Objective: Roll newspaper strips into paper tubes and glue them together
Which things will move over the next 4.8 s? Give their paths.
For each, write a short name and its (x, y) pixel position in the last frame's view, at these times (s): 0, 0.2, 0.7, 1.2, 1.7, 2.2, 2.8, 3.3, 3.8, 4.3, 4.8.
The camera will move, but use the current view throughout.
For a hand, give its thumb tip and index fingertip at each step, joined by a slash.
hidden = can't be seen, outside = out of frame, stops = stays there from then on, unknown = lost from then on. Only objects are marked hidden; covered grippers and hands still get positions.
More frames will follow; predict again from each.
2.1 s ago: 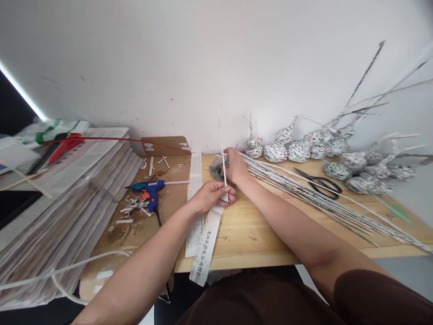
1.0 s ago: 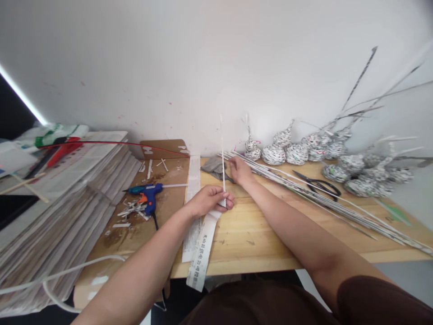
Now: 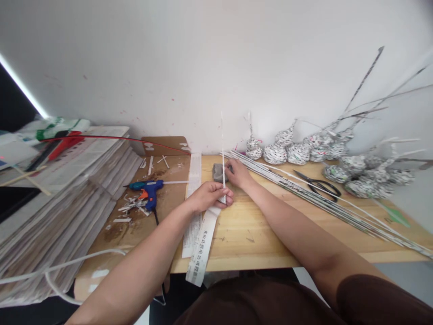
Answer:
newspaper strip rolled into a tube: (224, 179) (223, 178) (224, 178) (224, 176) (225, 175) (226, 172) (227, 171) (227, 170) (228, 168) (227, 165) (229, 163)
right hand: (224, 167)/(224, 168) (228, 158)/(224, 164) (219, 168)/(216, 172) (220, 171)/(218, 176) (221, 168)/(221, 174) (224, 164)/(222, 172) (224, 167)/(225, 173) (223, 171)/(225, 176) (226, 165)/(224, 171) (225, 172)/(221, 176) (227, 166)/(226, 171)

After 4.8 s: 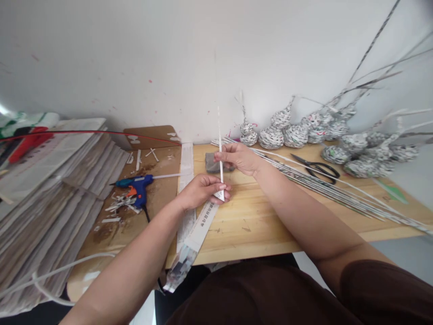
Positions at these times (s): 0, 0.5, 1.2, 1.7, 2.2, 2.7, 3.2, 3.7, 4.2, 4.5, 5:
newspaper strip rolled into a tube: (221, 152) (219, 150) (221, 145) (214, 133) (194, 125) (225, 148) (220, 122) (168, 174) (163, 151) (196, 102) (227, 110)
grey cloth: (212, 162) (212, 162) (212, 162) (212, 162) (212, 162) (212, 162) (212, 162) (211, 163) (212, 166) (213, 170) (216, 183)
left hand: (229, 186)/(231, 189) (228, 185)/(231, 189) (228, 185)/(231, 188) (228, 181)/(231, 185) (222, 211)/(224, 208) (233, 255)/(239, 246) (239, 307)/(246, 292) outside/(207, 322) (205, 296)/(218, 287) outside/(265, 307) outside/(271, 305)
right hand: (217, 154)/(218, 160) (216, 159)/(214, 165) (218, 158)/(220, 163) (215, 157)/(215, 165) (199, 185)/(198, 188) (219, 220)/(217, 218) (224, 279)/(225, 259) (217, 164)/(215, 161) (208, 167)/(215, 154) unknown

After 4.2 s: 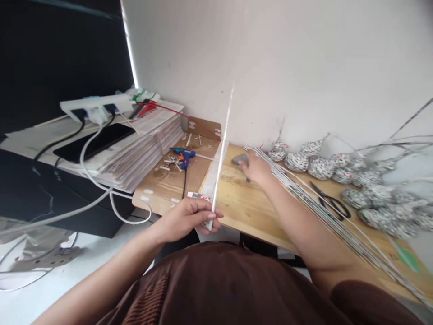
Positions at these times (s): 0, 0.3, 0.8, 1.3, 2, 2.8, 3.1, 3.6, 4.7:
newspaper strip rolled into a tube: (225, 135) (259, 119) (269, 125) (263, 121) (271, 127) (270, 137) (270, 139) (267, 138) (273, 140)
left hand: (218, 215)/(223, 221) (247, 212)/(252, 215) (251, 224)/(254, 225) (243, 228)/(244, 232) (240, 226)/(242, 227) (237, 226)/(241, 226) (237, 227)/(241, 227) (237, 230)/(239, 224) (233, 233)/(236, 235)
right hand: (237, 160)/(245, 154) (251, 163)/(227, 170) (247, 176)/(244, 181) (242, 190)/(232, 190) (247, 191)/(233, 177) (243, 190)/(239, 190) (245, 188)/(236, 189) (245, 184)/(241, 188) (245, 189)/(243, 189)

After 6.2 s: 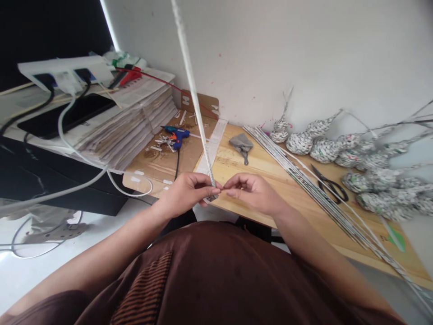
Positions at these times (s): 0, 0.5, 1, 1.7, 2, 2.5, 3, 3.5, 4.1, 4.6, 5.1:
newspaper strip rolled into a tube: (192, 88) (191, 85) (174, 84) (164, 85) (174, 86) (168, 90) (175, 89) (240, 97) (250, 98) (257, 98) (308, 125)
left hand: (221, 191)/(221, 192) (226, 181)/(221, 186) (226, 177)/(221, 180) (223, 174)/(217, 179) (227, 179)/(222, 183) (226, 181)/(221, 186) (224, 181)/(219, 186) (230, 204)/(229, 205) (225, 207)/(228, 206) (225, 205)/(227, 206) (217, 194)/(217, 189)
right hand: (225, 193)/(224, 188) (223, 194)/(227, 201) (228, 192)/(224, 194) (228, 191)/(226, 192) (222, 191)/(225, 191) (227, 198)/(230, 209) (225, 194)/(224, 204) (228, 181)/(218, 180) (223, 180)/(221, 183) (223, 177)/(227, 181) (237, 176)/(236, 175)

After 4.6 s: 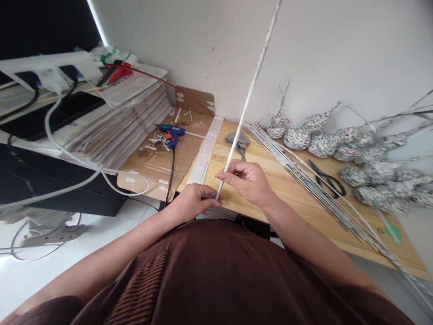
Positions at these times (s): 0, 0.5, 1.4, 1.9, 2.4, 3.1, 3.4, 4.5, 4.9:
newspaper strip rolled into a tube: (251, 92) (304, 120) (279, 209) (241, 213) (241, 207) (245, 213) (246, 217) (245, 219) (245, 215)
left hand: (222, 204)/(224, 204) (213, 193)/(213, 188) (181, 146)/(183, 151) (175, 139)/(179, 144) (174, 141)/(181, 147) (173, 141)/(181, 150) (177, 144)/(183, 153) (179, 146)/(186, 154) (172, 143)/(181, 152)
right hand: (218, 175)/(223, 180) (232, 174)/(232, 173) (220, 207)/(210, 198) (226, 188)/(216, 202) (221, 186)/(216, 196) (218, 183)/(213, 198) (214, 183)/(211, 197) (205, 177)/(200, 188) (217, 180)/(213, 199)

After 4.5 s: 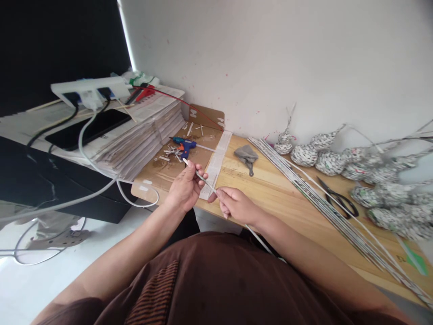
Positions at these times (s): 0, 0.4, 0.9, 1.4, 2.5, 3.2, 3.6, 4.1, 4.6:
newspaper strip rolled into a tube: (256, 236) (256, 231) (251, 220) (257, 223) (254, 234) (254, 237) (253, 237) (254, 238) (254, 241)
left hand: (194, 160)/(200, 167) (188, 157)/(196, 165) (175, 152)/(186, 157) (182, 155)/(192, 159) (193, 162)/(203, 166) (202, 166)/(209, 168) (203, 169)/(207, 168) stops
right hand: (217, 190)/(211, 200) (228, 194)/(224, 212) (238, 205)/(233, 216) (233, 206)/(230, 207) (220, 191)/(215, 206) (217, 187)/(214, 200) (216, 188)/(214, 201) (213, 193)/(217, 199) (215, 191)/(211, 201)

